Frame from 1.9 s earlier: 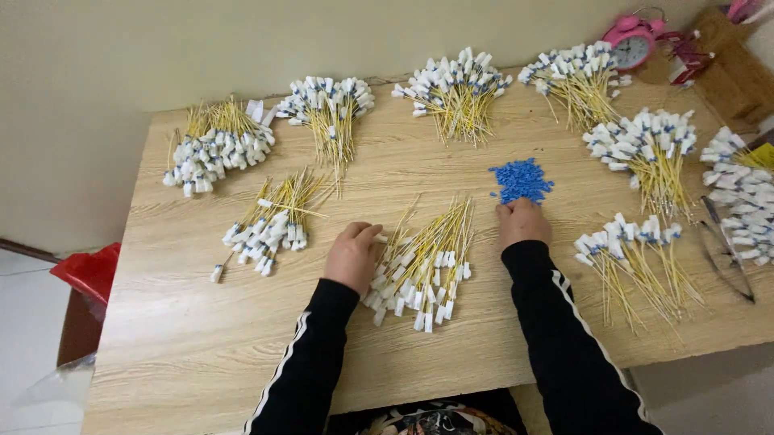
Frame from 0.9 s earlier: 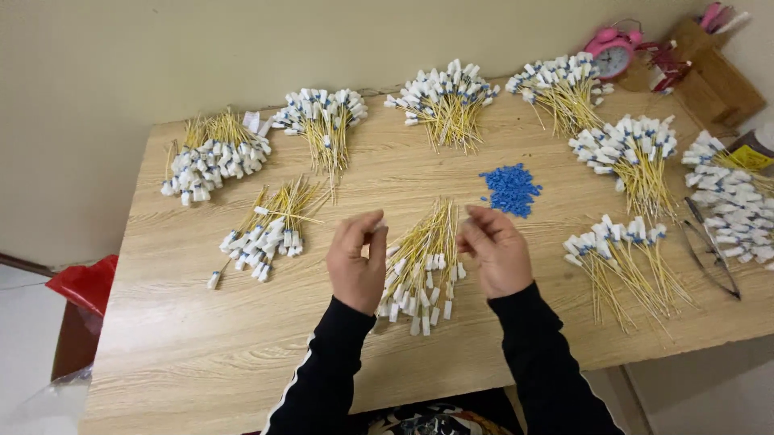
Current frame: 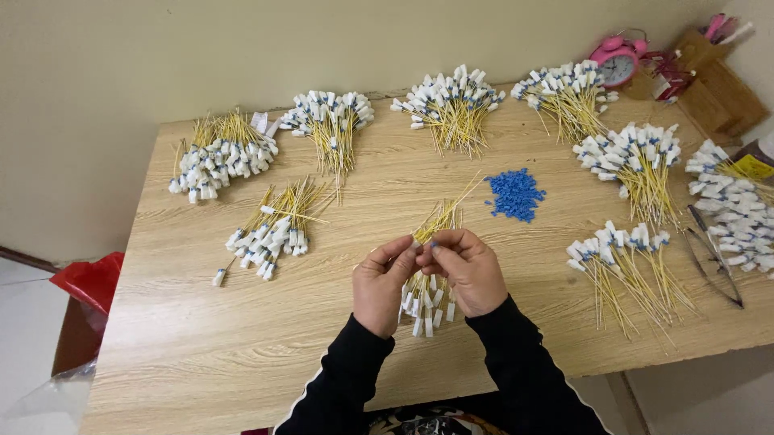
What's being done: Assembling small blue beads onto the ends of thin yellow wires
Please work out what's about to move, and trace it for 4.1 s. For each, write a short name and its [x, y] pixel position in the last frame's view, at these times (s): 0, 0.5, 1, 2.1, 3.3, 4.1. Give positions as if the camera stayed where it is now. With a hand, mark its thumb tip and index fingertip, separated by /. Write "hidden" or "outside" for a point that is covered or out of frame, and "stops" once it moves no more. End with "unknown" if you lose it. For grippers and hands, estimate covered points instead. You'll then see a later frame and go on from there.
yellow wire with white connector: hidden hidden hidden [400, 243] [447, 221] [427, 235]
left hand: [413, 250]/[412, 237] [416, 254]/[415, 243] [414, 256]/[411, 245] [369, 256]/[369, 234] [410, 256]/[412, 233] [415, 261]/[412, 241]
right hand: [433, 249]/[433, 237] [428, 245]/[426, 233] [423, 255]/[420, 236] [482, 207]/[490, 207] [429, 242]/[424, 237] [427, 253]/[417, 244]

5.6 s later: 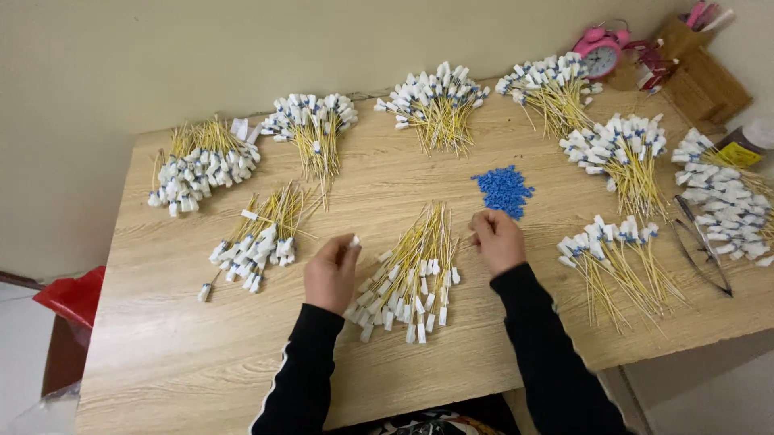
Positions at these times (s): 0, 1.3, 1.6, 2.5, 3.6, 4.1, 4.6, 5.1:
yellow wire with white connector: [357, 239] [429, 221] [422, 217] [408, 238] hidden hidden hidden hidden
yellow wire with white connector: hidden hidden hidden hidden [399, 243] [399, 246] [404, 206] [406, 243]
left hand: [359, 250]/[356, 239] [398, 263]/[392, 244] [399, 266]/[394, 247] [402, 262]/[400, 248] [376, 262]/[367, 242] [392, 265]/[389, 250] [388, 249]/[388, 230] [398, 258]/[403, 240]
right hand: [475, 218]/[472, 227] [425, 246]/[420, 242] [415, 253]/[415, 244] [410, 259]/[406, 244] [487, 211]/[497, 214] [462, 232]/[469, 231] [414, 239]/[412, 237] [417, 240]/[415, 237]

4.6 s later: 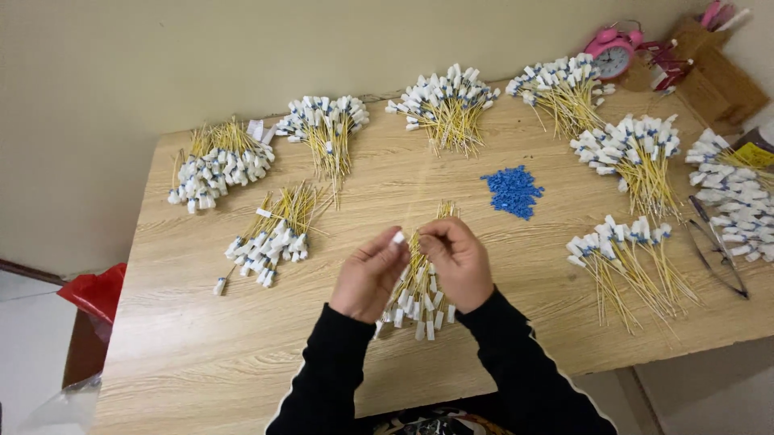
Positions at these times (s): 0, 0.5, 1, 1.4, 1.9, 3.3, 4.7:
yellow wire with white connector: [414, 203] [416, 239] [415, 241] [415, 242] [360, 227] hidden hidden
yellow wire with white connector: hidden hidden hidden hidden hidden [401, 200] [302, 223]
small blue bead: hidden [419, 237] [416, 239] [416, 240] [364, 227] hidden hidden
left hand: [398, 245]/[398, 227] [407, 254]/[413, 237] [403, 252]/[409, 236] [409, 250]/[414, 235] [353, 233]/[355, 224] [373, 240]/[385, 231] [297, 240]/[296, 231]
right hand: [424, 235]/[421, 233] [426, 236]/[424, 233] [423, 242]/[416, 233] [421, 247]/[416, 237] [442, 228]/[440, 225] [412, 239]/[412, 230] [494, 221]/[494, 210]

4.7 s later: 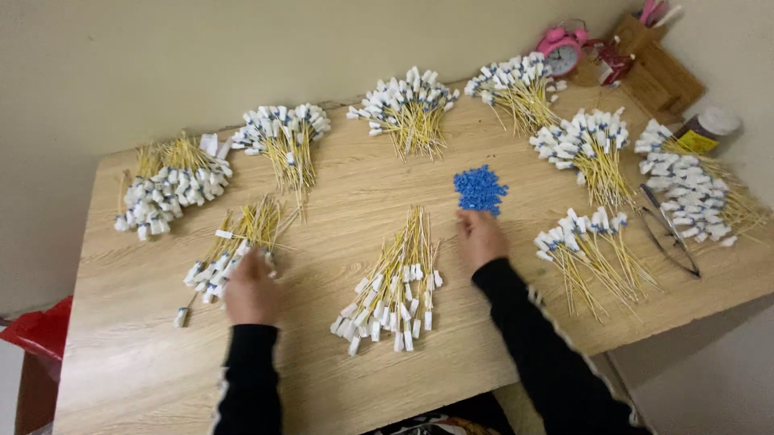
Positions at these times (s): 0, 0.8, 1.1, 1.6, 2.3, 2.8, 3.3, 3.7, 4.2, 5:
yellow wire with white connector: hidden hidden [370, 282] [346, 248] [398, 229] [387, 255] [384, 266] [259, 241] hidden hidden
left hand: [262, 261]/[260, 251] [367, 293]/[360, 283] [371, 295]/[367, 280] [343, 259]/[347, 245] [379, 278]/[367, 256] [378, 282]/[365, 261] [383, 275]/[373, 256] [263, 252]/[256, 244] [350, 312]/[345, 289] [337, 319]/[334, 313]
right hand: [462, 225]/[462, 214] [455, 216]/[458, 209] [464, 210]/[468, 206] [430, 255]/[427, 245] [386, 265]/[385, 256] [387, 276]/[380, 265] [389, 283]/[379, 262] [461, 229]/[464, 214] [464, 225]/[468, 224] [465, 228]/[465, 223]

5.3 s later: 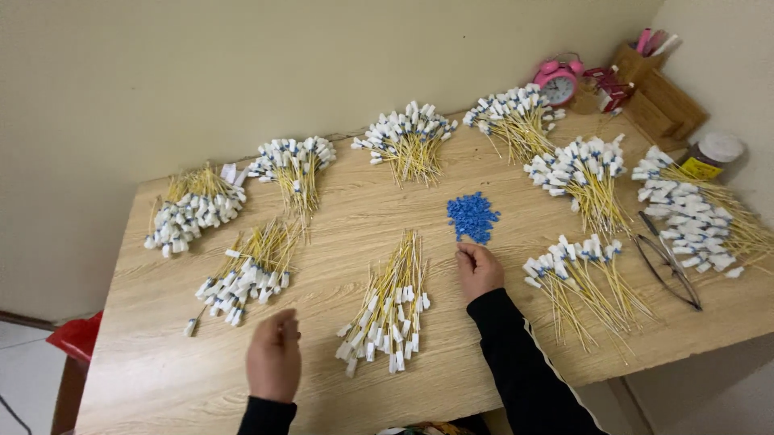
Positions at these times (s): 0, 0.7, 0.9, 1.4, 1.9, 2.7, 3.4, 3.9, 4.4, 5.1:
yellow wire with white connector: [295, 319] [386, 234] [369, 238] [355, 267] [274, 267] hidden hidden hidden hidden hidden
yellow wire with white connector: hidden hidden hidden hidden hidden [353, 318] [331, 239] [373, 249] [383, 257] [371, 267]
small blue bead: hidden [366, 261] [350, 265] [352, 269] hidden hidden hidden hidden hidden hidden
small blue bead: hidden hidden hidden hidden hidden hidden hidden [397, 272] [372, 281] [356, 283]
left hand: [293, 323]/[294, 314] [359, 277]/[358, 263] [355, 278]/[349, 264] [351, 281]/[345, 276] [282, 270]/[279, 265] [349, 335]/[349, 322] [305, 286]/[300, 277] [352, 285]/[355, 269] [365, 298]/[361, 281] [353, 295]/[351, 283]
right hand: [461, 253]/[461, 245] [370, 264]/[369, 257] [353, 265]/[350, 258] [356, 281]/[345, 266] [445, 246]/[446, 235] [460, 238]/[467, 243] [429, 259]/[427, 256] [402, 268]/[393, 265] [373, 283]/[379, 280] [362, 292]/[360, 286]

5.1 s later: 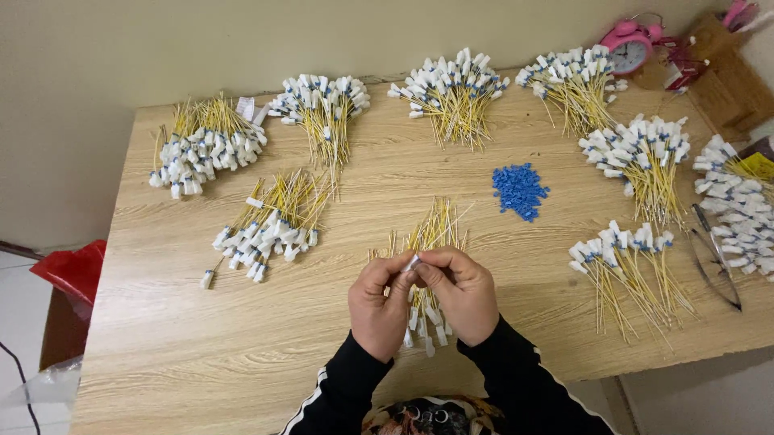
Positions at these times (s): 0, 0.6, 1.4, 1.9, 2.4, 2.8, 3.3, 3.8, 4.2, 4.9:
yellow wire with white connector: [435, 242] [286, 213] hidden hidden hidden hidden hidden hidden hidden hidden
yellow wire with white connector: hidden [369, 298] [366, 306] [360, 292] [381, 210] [423, 215] [424, 207] [403, 211] [421, 209] [419, 226]
left hand: [414, 271]/[412, 257] [305, 247]/[284, 223] [366, 329]/[361, 313] [353, 307]/[349, 297] [352, 256]/[350, 241] [390, 260]/[383, 245] [397, 264]/[394, 248] [386, 259]/[380, 248] [401, 265]/[396, 251] [399, 266]/[394, 254]
right hand: [420, 268]/[419, 261] [502, 213]/[506, 209] [500, 217]/[505, 213] [498, 218]/[503, 213] [475, 219]/[470, 216] [409, 251]/[408, 241] [408, 252]/[409, 247] [412, 249]/[413, 244] [407, 250]/[406, 246] [411, 260]/[400, 251]

